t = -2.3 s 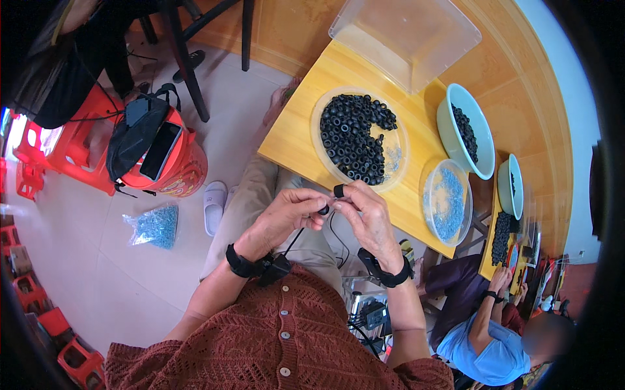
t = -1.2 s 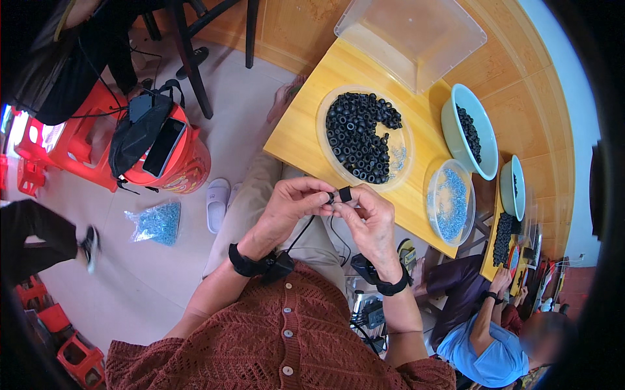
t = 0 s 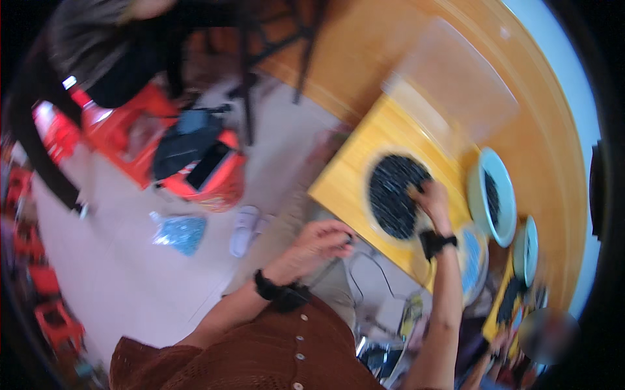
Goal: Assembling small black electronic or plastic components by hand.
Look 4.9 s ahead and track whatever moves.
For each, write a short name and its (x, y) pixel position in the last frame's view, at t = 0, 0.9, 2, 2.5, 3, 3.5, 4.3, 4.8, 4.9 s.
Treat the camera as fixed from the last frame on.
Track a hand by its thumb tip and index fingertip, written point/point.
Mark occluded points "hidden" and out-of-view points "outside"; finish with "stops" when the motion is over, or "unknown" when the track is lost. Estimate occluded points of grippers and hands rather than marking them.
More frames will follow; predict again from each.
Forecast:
black plastic ring housing: (349, 239) (372, 255) (351, 251) (352, 248) (357, 247) (359, 248) (357, 248) (355, 243) (359, 241)
small black plastic insert: hidden (436, 225) (384, 249) (372, 245) (365, 247) (365, 247) (364, 243) stops
left hand: (344, 236)/(353, 232) (364, 253)/(373, 248) (342, 249)/(352, 242) (343, 247)/(352, 238) (349, 248)/(357, 237) (354, 252)/(360, 241) (354, 252)/(359, 241) (353, 247)/(359, 238) (353, 244)/(358, 234)
right hand: (413, 193)/(425, 197) (430, 233)/(433, 231) (390, 249)/(388, 239) (374, 250)/(375, 238) (371, 250)/(373, 240) (373, 251)/(373, 243) (371, 250)/(367, 240) (368, 246)/(368, 237) (371, 243)/(373, 238)

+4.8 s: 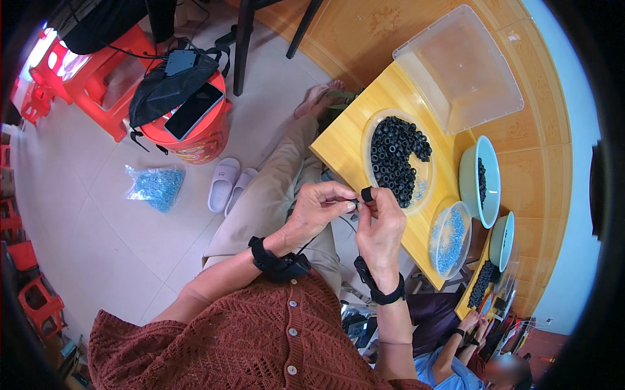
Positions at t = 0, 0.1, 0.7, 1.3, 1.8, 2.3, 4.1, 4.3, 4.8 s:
black plastic ring housing: (353, 202) (358, 200) (353, 211) (355, 219) (352, 213) (348, 208) (341, 207) (351, 211) (349, 209)
small black plastic insert: (364, 200) (364, 199) (369, 213) (362, 218) (360, 212) (358, 207) (351, 206) (367, 210) (357, 208)
left hand: (350, 206)/(356, 197) (351, 203)/(356, 193) (345, 211)/(355, 201) (348, 219)/(357, 209) (335, 208)/(339, 198) (342, 209)/(350, 198) (337, 206)/(344, 196) (345, 211)/(353, 202) (344, 214)/(352, 202)
right hand: (366, 206)/(368, 197) (371, 204)/(374, 198) (376, 218)/(383, 212) (370, 223)/(372, 213) (354, 210)/(356, 199) (366, 212)/(370, 204) (357, 210)/(363, 200) (373, 213)/(380, 204) (363, 215)/(366, 204)

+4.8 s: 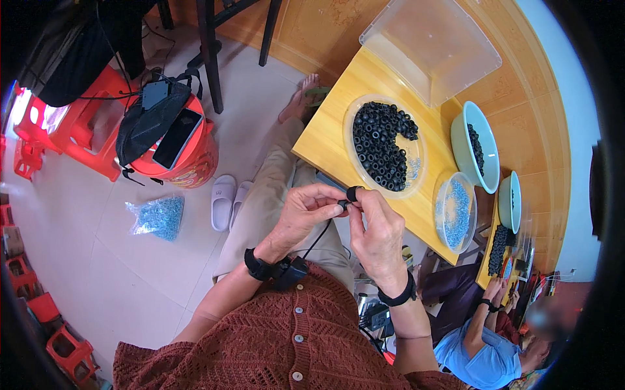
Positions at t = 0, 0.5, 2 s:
left hand: (338, 209)/(344, 196) (332, 203)/(334, 192) (327, 202)/(331, 196)
right hand: (356, 207)/(356, 196) (346, 204)/(348, 187) (334, 208)/(343, 191)

